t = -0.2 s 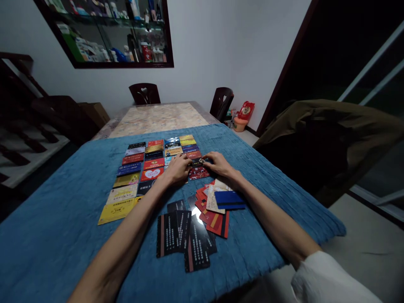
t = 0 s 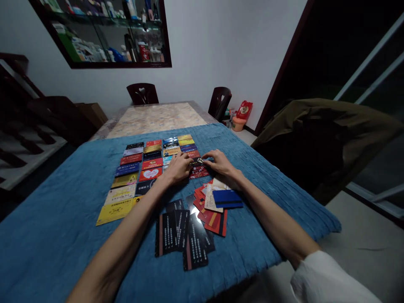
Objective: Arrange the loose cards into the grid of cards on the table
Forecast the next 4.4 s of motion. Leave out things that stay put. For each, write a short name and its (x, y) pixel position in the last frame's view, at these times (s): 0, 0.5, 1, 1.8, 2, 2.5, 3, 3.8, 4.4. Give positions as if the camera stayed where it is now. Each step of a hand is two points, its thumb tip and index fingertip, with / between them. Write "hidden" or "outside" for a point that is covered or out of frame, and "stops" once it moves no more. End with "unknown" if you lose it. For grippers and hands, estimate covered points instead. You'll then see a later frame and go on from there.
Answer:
blue card: (227, 199) (227, 199) (227, 199) (228, 199) (229, 200) (228, 201) (225, 199) (216, 184) (215, 177)
left hand: (192, 166)/(194, 165) (202, 171)/(206, 169) (217, 189)/(217, 183) (221, 212)/(218, 197) (221, 210)/(221, 197) (218, 210)/(217, 198) (212, 209)/(208, 204) (200, 181)/(201, 189) (201, 175)/(206, 179)
right hand: (203, 162)/(201, 160) (212, 162)/(210, 162) (225, 177)/(222, 176) (222, 191)/(218, 183) (222, 192)/(218, 183) (221, 192)/(217, 183) (220, 192)/(215, 184) (225, 185)/(220, 185) (224, 177)/(218, 173)

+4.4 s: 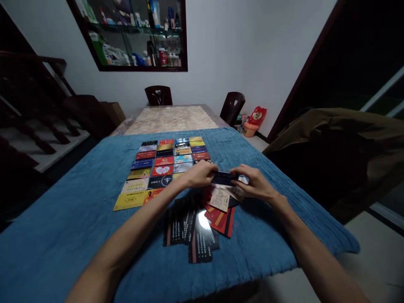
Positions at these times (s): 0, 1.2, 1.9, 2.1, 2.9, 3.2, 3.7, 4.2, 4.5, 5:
blue card: (224, 178) (216, 169) (182, 174) (172, 173) (138, 165) (139, 166) (140, 166) (139, 167) (139, 166) (142, 164)
left hand: (210, 175)/(215, 179) (204, 168)/(212, 162) (171, 179)/(178, 167) (162, 182)/(169, 166) (131, 172)/(137, 161) (134, 172)/(139, 163) (135, 172)/(141, 165) (134, 171)/(138, 168) (134, 171)/(138, 168) (136, 164)/(137, 162)
right hand: (233, 180)/(227, 175) (227, 174)/(223, 160) (195, 177)/(189, 166) (184, 178)/(179, 165) (150, 170)/(149, 159) (148, 170)/(149, 160) (149, 170)/(150, 163) (149, 169)/(149, 167) (150, 169)/(149, 166) (179, 163)/(177, 162)

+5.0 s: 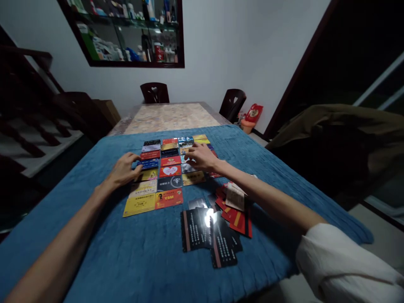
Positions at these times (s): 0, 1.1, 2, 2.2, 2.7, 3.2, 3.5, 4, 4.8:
black card with white text: (192, 230) (193, 226) (202, 218) (202, 218) (201, 212) (196, 193) stops
left hand: (142, 165)/(142, 163) (204, 240)/(194, 218) (191, 238)/(205, 211) (193, 233)/(202, 213) (197, 223)/(194, 219) (186, 202)/(195, 193) (183, 203)/(196, 187) (180, 199)/(189, 190) (184, 200)/(190, 183)
right hand: (188, 162)/(186, 161) (211, 203)/(206, 202) (206, 210)/(198, 201) (206, 209)/(198, 200) (207, 229)/(199, 213) (206, 197)/(196, 192) (207, 196)/(195, 188) (204, 200)/(196, 185) (206, 198)/(199, 184)

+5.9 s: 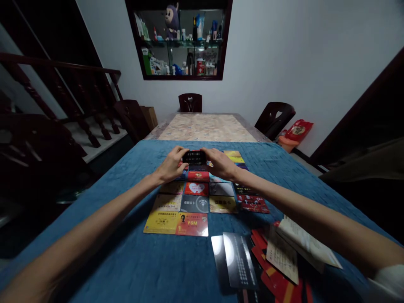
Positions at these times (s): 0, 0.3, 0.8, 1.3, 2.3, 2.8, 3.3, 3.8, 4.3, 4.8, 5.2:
black card with white text: (195, 157) (188, 146) (185, 146) (182, 149) (181, 151) stops
black card with white text: (240, 260) (240, 260) (240, 260) (240, 260) (240, 260) (240, 260) (240, 260) (240, 260) (240, 260) (239, 258) (232, 259)
left hand: (185, 162)/(191, 152) (180, 153)/(187, 143) (178, 152)/(183, 144) (175, 152)/(181, 150) (173, 154)/(178, 153) (174, 150)/(178, 149) (187, 165)/(190, 167) (204, 195)/(206, 200) (222, 234)/(228, 238) (225, 259)/(248, 257) (222, 268)/(239, 259)
right hand: (205, 165)/(198, 153) (196, 153)/(191, 144) (191, 151)/(190, 146) (189, 152)/(189, 151) (186, 153)/(186, 151) (191, 152)/(189, 149) (195, 160)/(197, 160) (207, 186)/(209, 186) (228, 219)/(230, 220) (243, 235)/(242, 235) (246, 255)/(245, 250)

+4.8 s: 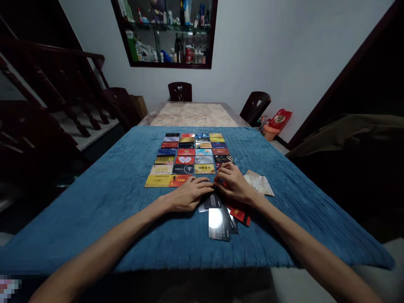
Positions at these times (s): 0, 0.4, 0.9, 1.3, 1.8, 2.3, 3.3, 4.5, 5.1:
black card with white text: (213, 200) (208, 201) (208, 201) (207, 194) (204, 186) (204, 183) stops
left hand: (202, 197)/(217, 195) (200, 201)/(211, 196) (198, 209)/(205, 198) (201, 206)/(200, 204) (195, 190)/(201, 190) (190, 187)/(201, 180) (190, 185)/(201, 179) (194, 188)/(204, 173) (193, 187)/(201, 170)
right hand: (215, 183)/(214, 184) (215, 192)/(215, 191) (210, 216)/(208, 200) (210, 216)/(207, 200) (214, 192)/(205, 186) (214, 188)/(205, 180) (214, 190)/(205, 173) (215, 188)/(208, 171) (213, 187)/(206, 170)

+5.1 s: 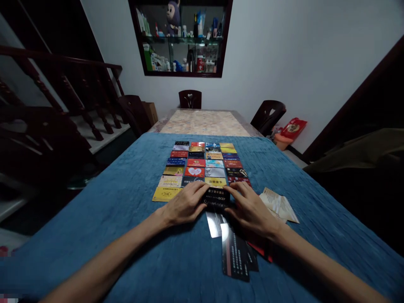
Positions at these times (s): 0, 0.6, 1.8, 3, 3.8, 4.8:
black card with white text: (217, 198) (201, 169) (184, 144) stops
left hand: (205, 205)/(214, 187) (191, 176)/(200, 163) (177, 148)/(182, 142) (176, 145)/(180, 144) (176, 144)/(179, 142) (195, 151)/(198, 153)
right hand: (227, 206)/(220, 187) (210, 176)/(204, 163) (190, 147)/(188, 140) (188, 145)/(186, 143) (190, 143)/(187, 141) (202, 147)/(200, 147)

